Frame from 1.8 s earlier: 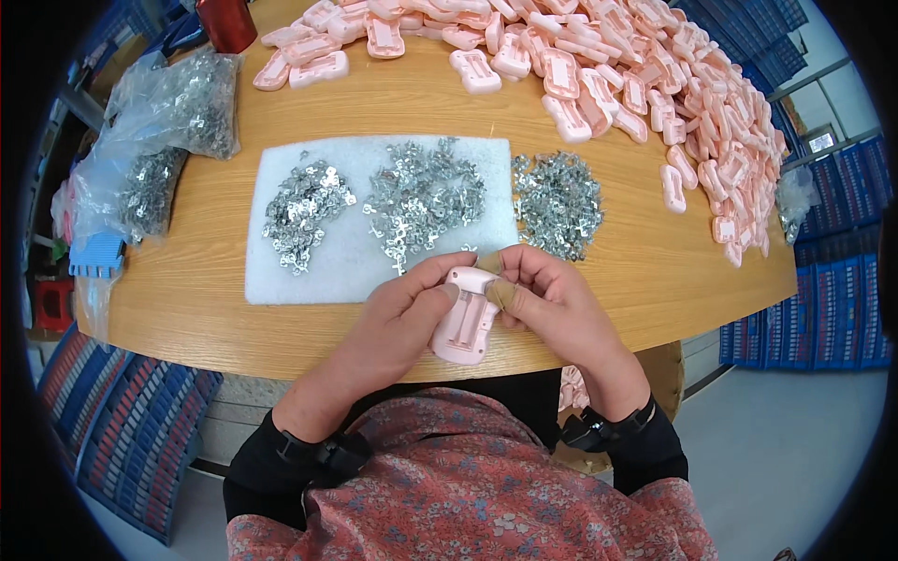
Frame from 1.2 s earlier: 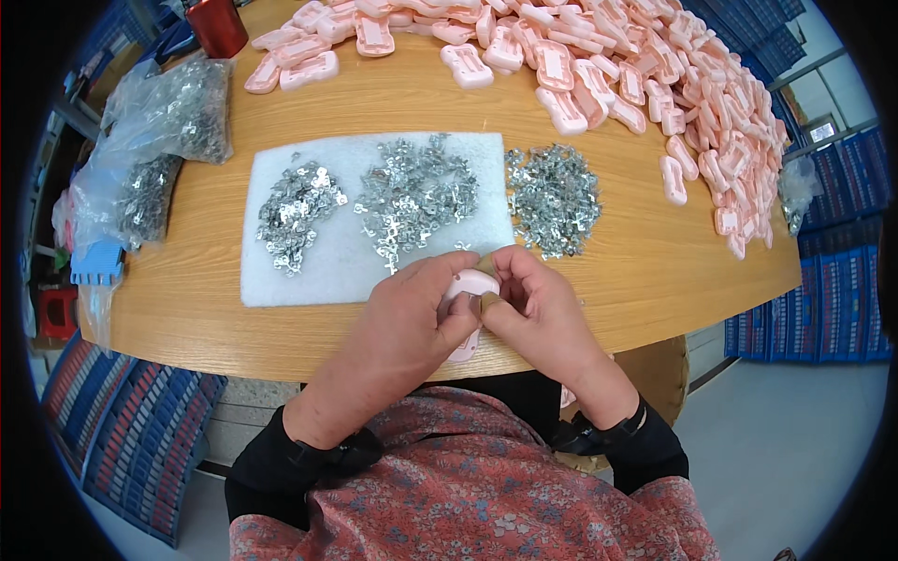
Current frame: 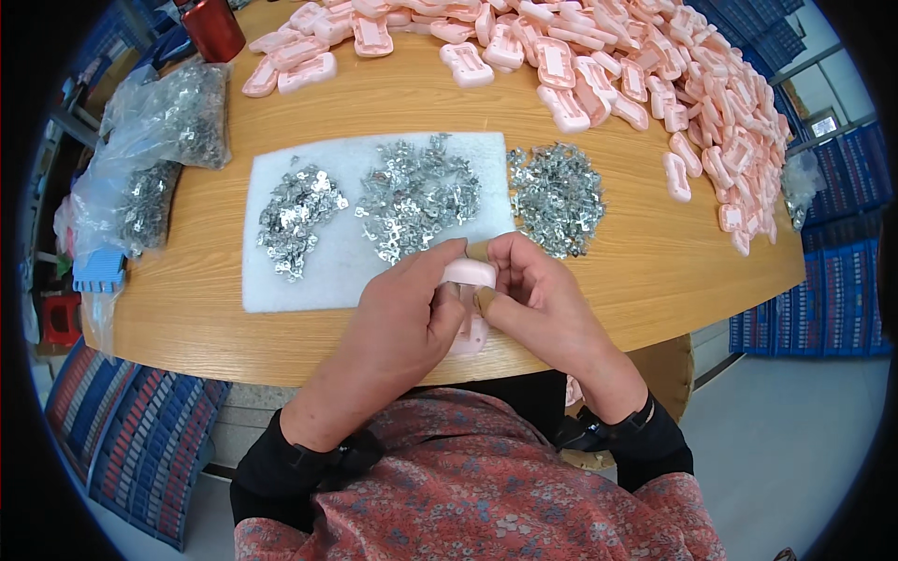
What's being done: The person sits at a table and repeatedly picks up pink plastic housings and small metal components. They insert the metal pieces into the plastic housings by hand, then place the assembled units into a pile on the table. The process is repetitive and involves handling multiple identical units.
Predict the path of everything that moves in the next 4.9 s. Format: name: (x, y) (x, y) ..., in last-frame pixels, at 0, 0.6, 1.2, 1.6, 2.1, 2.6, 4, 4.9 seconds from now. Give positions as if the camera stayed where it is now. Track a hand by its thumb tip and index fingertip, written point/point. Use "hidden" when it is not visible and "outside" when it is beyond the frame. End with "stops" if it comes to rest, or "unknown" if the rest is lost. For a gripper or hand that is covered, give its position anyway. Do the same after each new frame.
pink plastic housing: (467, 304) (405, 289) (449, 315) (456, 310) stops
small blue-handled screwdriver: hidden (577, 301) (544, 303) (518, 298) (480, 292) stops
left hand: (446, 286)/(455, 251) (412, 246)/(449, 244) (435, 293)/(447, 262) (447, 294)/(447, 263) (454, 295)/(450, 264) (454, 295)/(451, 267) stops
right hand: (481, 295)/(476, 263) (473, 297)/(462, 261) (561, 318)/(561, 299) (531, 318)/(522, 293) (516, 325)/(504, 307) (515, 328)/(499, 305) (511, 326)/(503, 310) (518, 337)/(499, 308)

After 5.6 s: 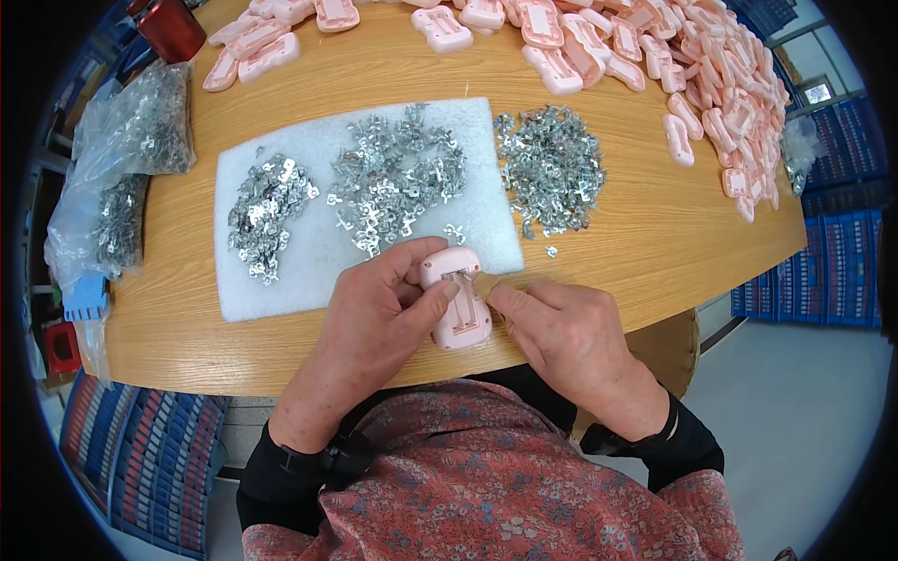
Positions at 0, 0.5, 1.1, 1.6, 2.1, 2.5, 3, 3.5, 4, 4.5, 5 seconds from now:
pink plastic housing: (457, 297) (457, 297) (457, 297) (459, 297) (458, 295) (456, 295) (459, 295) (413, 294) (426, 314) (447, 291) (420, 415)
small blue-handled screwdriver: (470, 278) (470, 278) (472, 277) (469, 275) (470, 274) (471, 274) (470, 271) (528, 272) (571, 267) stops
left hand: (446, 289)/(446, 252) (451, 285)/(447, 255) (446, 289)/(445, 254) (452, 286)/(451, 256) (451, 282)/(446, 250) (449, 283)/(445, 249) (452, 285)/(449, 254) (399, 274)/(432, 242) (418, 279)/(463, 248) (441, 269)/(462, 237) (479, 377)/(486, 301)
right hand: (519, 321)/(497, 297) (521, 321)/(500, 294) (523, 323)/(500, 296) (517, 327)/(499, 302) (514, 312)/(499, 291) (518, 308)/(502, 292) (521, 309)/(507, 292) (546, 286)/(537, 263) (489, 331)/(475, 295) (468, 373)/(485, 313) (490, 397)/(468, 354)

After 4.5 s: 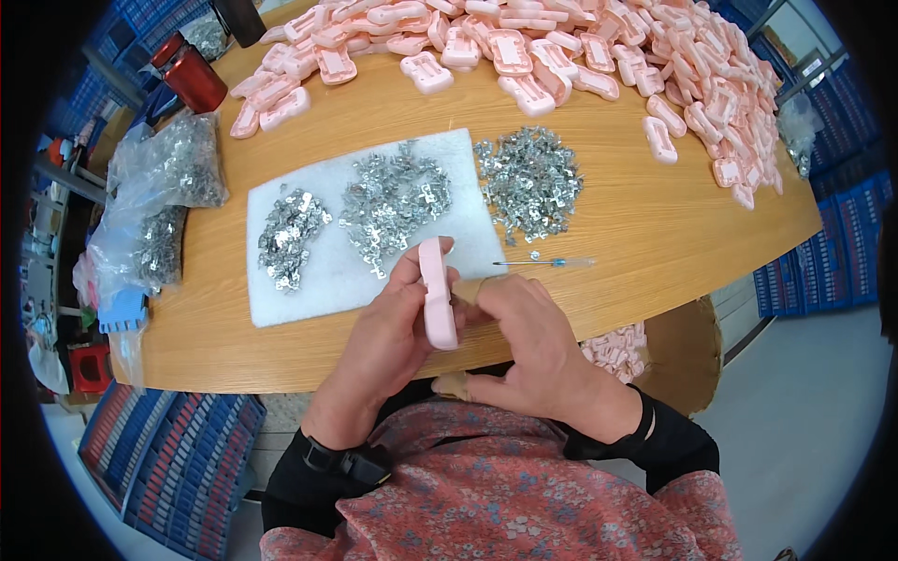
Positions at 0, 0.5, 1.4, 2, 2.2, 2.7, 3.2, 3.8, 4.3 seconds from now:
pink plastic housing: (438, 293) (416, 401) (371, 347) (381, 334) (388, 330) (401, 328) (400, 333) (414, 330) (352, 328)
small metal battery contact: (444, 245) (444, 245) (435, 238) (413, 281) (407, 291) (398, 299) hidden hidden hidden
left hand: (430, 274)/(450, 248) (462, 362)/(474, 301) (370, 313)/(412, 300) (350, 281)/(408, 281) (355, 274)/(415, 284) (365, 274)/(419, 275) (365, 274)/(426, 268) (407, 318)/(413, 274) (350, 292)/(388, 284)
right hand: (455, 361)/(461, 303) (478, 385)/(454, 343) (450, 252)/(437, 233) (420, 287)/(420, 277) (415, 293)/(409, 284) (421, 311)/(403, 292) (425, 306)/(407, 270) (423, 295)/(417, 288) (409, 299)/(399, 268)

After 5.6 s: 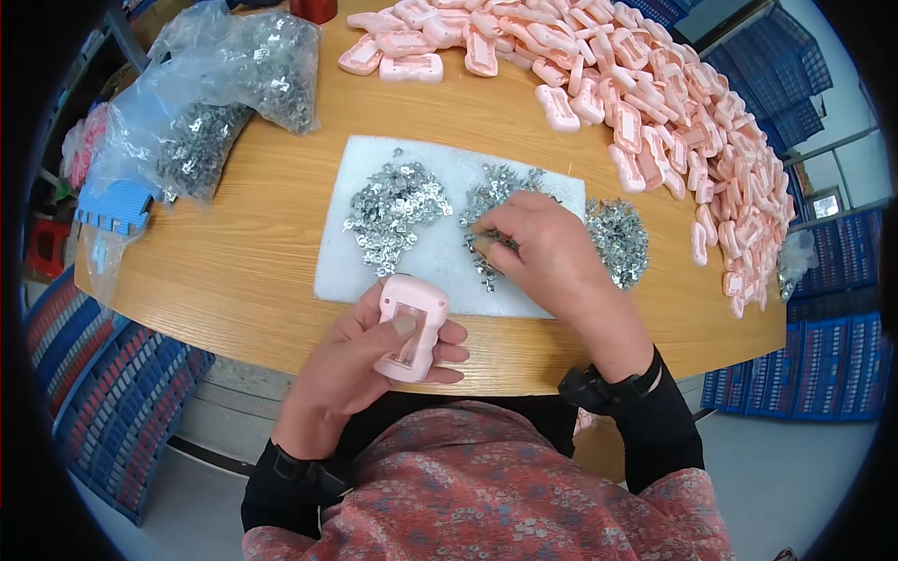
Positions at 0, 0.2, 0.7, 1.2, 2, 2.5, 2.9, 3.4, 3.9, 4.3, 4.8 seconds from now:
pink plastic housing: (411, 328) (407, 318) (396, 313) (396, 318) (403, 313) (411, 299) (423, 291) (449, 301) (468, 324) (473, 329) (481, 345)
small metal battery contact: hidden hidden hidden hidden (468, 264) (476, 268) (492, 278) (495, 295) (484, 292) (492, 299) hidden
left hand: (408, 315)/(431, 294) (411, 311)/(434, 273) (410, 303)/(431, 266) (410, 309)/(435, 274) (420, 303)/(439, 271) (428, 280)/(439, 252) (455, 288)/(454, 250) (478, 299)/(483, 265) (450, 272)/(493, 271) (453, 275)/(490, 272) (477, 320)/(482, 287)
right hand: (496, 242)/(494, 230) (489, 244)/(487, 231) (534, 258)/(536, 243) (506, 216)/(513, 202) (495, 275)/(484, 261) (500, 278)/(490, 262) (508, 290)/(505, 271) (511, 305)/(508, 300) (502, 311)/(499, 288) (512, 299)/(515, 271) (498, 315)/(491, 310)

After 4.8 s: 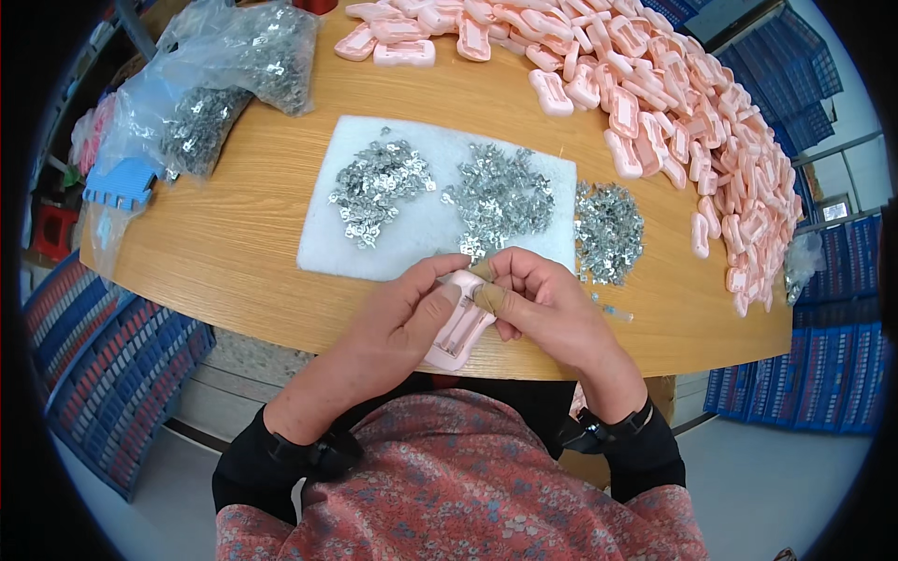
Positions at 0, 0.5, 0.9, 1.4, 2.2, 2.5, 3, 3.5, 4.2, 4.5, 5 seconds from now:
pink plastic housing: (460, 320) (436, 313) (430, 325) (472, 348) hidden hidden hidden hidden hidden hidden hidden
pink plastic housing: (551, 93) (551, 93) (551, 93) (551, 93) (551, 93) (552, 88) (601, 132) (562, 369) (476, 326) (475, 301) (488, 289)
small metal battery contact: hidden hidden (532, 259) (532, 259) (532, 259) (532, 259) (532, 259) (532, 259) (531, 260) (540, 285) (531, 294)
left hand: (455, 292)/(465, 263) (442, 281)/(470, 264) (431, 282)/(475, 292) (490, 311)/(529, 297) (549, 110)/(528, 88) (570, 109)/(544, 55) (570, 151)/(608, 73) (570, 406)/(586, 303) (475, 267)/(518, 295) (504, 283)/(517, 268) (527, 297)/(524, 249)
right hand: (478, 289)/(473, 286) (499, 285)/(484, 276) (484, 300)/(477, 283) (529, 334)/(510, 309) (662, 395)/(659, 389) (669, 384)/(667, 377) (668, 357)/(666, 345) (575, 378)/(566, 354) (542, 271)/(548, 261) (552, 296)/(555, 281) (547, 315)/(554, 299)

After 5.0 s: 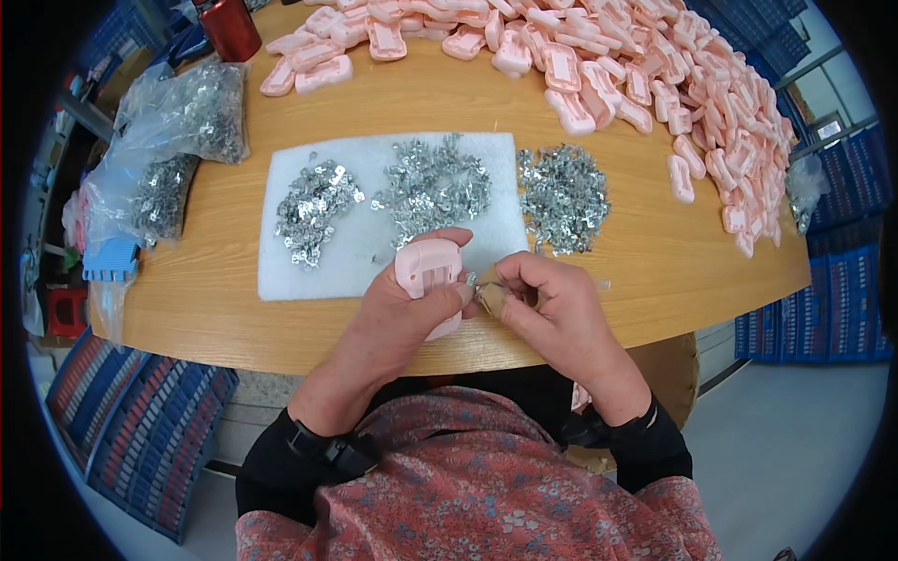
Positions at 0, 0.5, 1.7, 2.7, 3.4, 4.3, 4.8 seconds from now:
pink plastic housing: (431, 286) (440, 256) (476, 310) (487, 312) (487, 332) (435, 299) (445, 285)
small metal battery contact: (473, 283) (476, 312) (501, 288) (513, 295) hidden hidden hidden
left hand: (468, 288)/(464, 238) (403, 221)/(441, 190) (473, 287)/(489, 264) (482, 301)/(499, 273) (475, 313)/(498, 275) (437, 272)/(475, 263) (432, 261)/(449, 241)
right hand: (497, 302)/(503, 283) (487, 310)/(475, 307) (521, 308)/(527, 292) (526, 301)/(533, 288) (510, 315)/(505, 298) (491, 307)/(485, 281) (463, 347)/(463, 299)

